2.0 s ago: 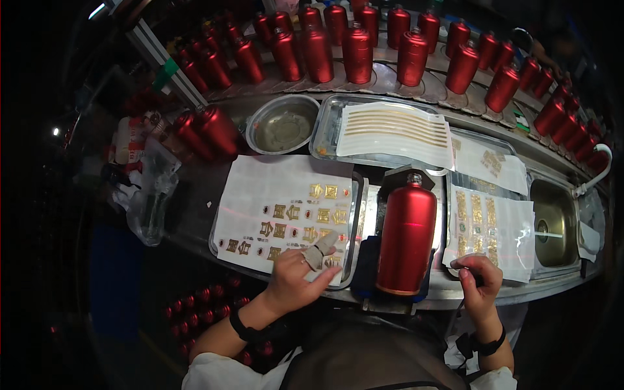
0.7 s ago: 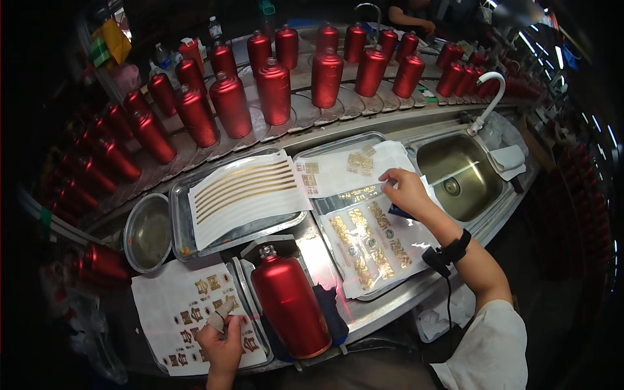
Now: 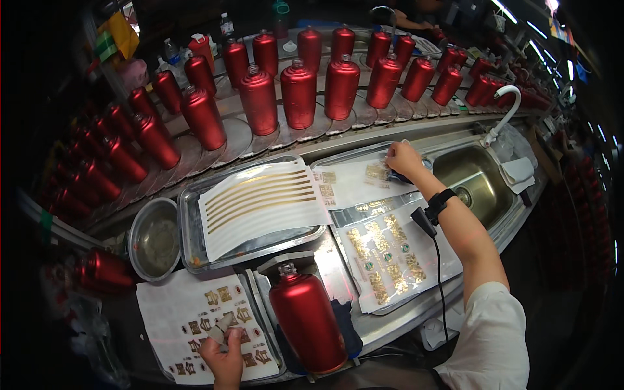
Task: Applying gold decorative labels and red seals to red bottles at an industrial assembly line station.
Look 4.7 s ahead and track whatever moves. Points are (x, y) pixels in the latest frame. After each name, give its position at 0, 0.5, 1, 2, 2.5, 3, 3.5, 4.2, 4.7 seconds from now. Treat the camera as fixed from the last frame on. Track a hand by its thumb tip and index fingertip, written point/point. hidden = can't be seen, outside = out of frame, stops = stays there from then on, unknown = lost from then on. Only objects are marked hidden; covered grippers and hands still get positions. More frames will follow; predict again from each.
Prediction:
gold square decal label: (386, 167) (386, 167) (380, 175) (341, 234) (286, 308) (288, 299) stops
left hand: (234, 331)/(228, 318) (238, 330)/(232, 317) (242, 328)/(238, 317) (320, 368)/(267, 300) (322, 357)/(267, 306) (302, 314)/(266, 281) (294, 310)/(264, 279) (282, 304)/(261, 275) (292, 307)/(264, 276)
right hand: (390, 158)/(391, 154) (393, 155)/(391, 151) (389, 172)/(373, 171) (375, 211)/(361, 201) (310, 302)/(285, 291) (299, 284)/(273, 274) (306, 307)/(315, 264) (310, 290)/(312, 259) (304, 306)/(313, 262)

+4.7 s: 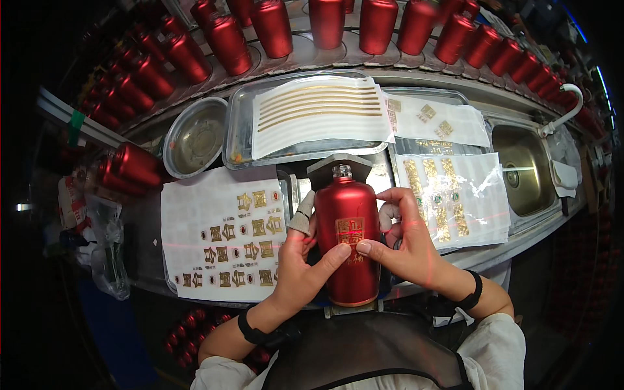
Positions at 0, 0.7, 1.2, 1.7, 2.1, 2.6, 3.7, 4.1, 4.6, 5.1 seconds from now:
gold square decal label: (350, 237) (348, 236) (349, 238) (348, 239) (348, 237) (348, 239) (335, 233) stops
right hand: (359, 248)/(380, 197) (353, 252)/(378, 196) (352, 231)/(379, 196) (356, 236)/(379, 199) (353, 240)/(378, 198) (356, 239)/(378, 199) (348, 239)/(369, 199) (349, 239)/(370, 198) (348, 244)/(368, 197) (350, 258)/(369, 201)

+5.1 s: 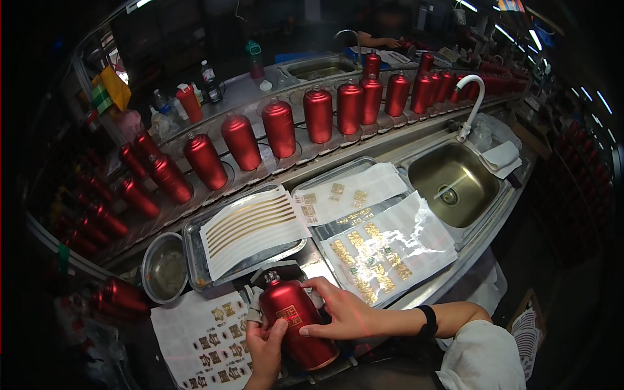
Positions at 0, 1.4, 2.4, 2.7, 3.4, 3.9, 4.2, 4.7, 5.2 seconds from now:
blue squeegee: hidden hidden hidden hidden hidden (340, 279) (315, 321) (312, 363) (301, 270)
left hand: (281, 320)/(265, 297) (282, 319)/(265, 296) (283, 316)/(265, 293) (281, 320)/(261, 294) (294, 332)/(261, 301) (301, 343)/(265, 308) (301, 341)/(266, 306) (280, 341)/(261, 306) (273, 337)/(255, 303)
right hand: (302, 332)/(306, 286) (301, 334)/(305, 286) (302, 336)/(305, 283) (301, 334)/(306, 286) (292, 312)/(301, 274) (335, 262)/(330, 260) (310, 325)/(303, 305) (311, 360)/(298, 353) (295, 286)/(291, 272)

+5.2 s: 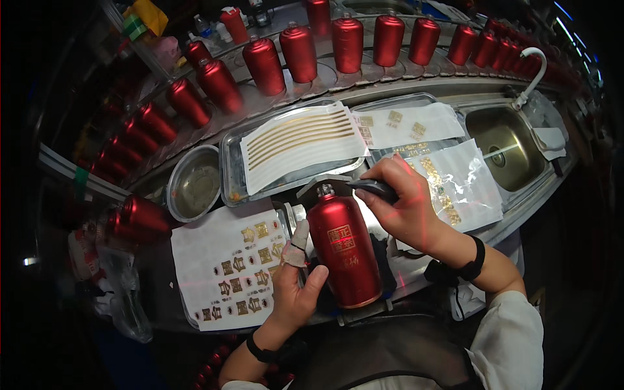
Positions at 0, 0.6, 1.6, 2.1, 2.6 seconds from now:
blue squeegee: (374, 189) (390, 271) (351, 269) (395, 199) hidden
left hand: (323, 267)/(306, 224) (344, 289)/(352, 266) (313, 255)/(306, 222) (310, 202)/(305, 205) (326, 171)/(313, 179)
right hand: (362, 208)/(364, 190) (379, 282)/(375, 261) (364, 287)/(360, 279) (388, 196)/(392, 183) (368, 287)/(361, 223)

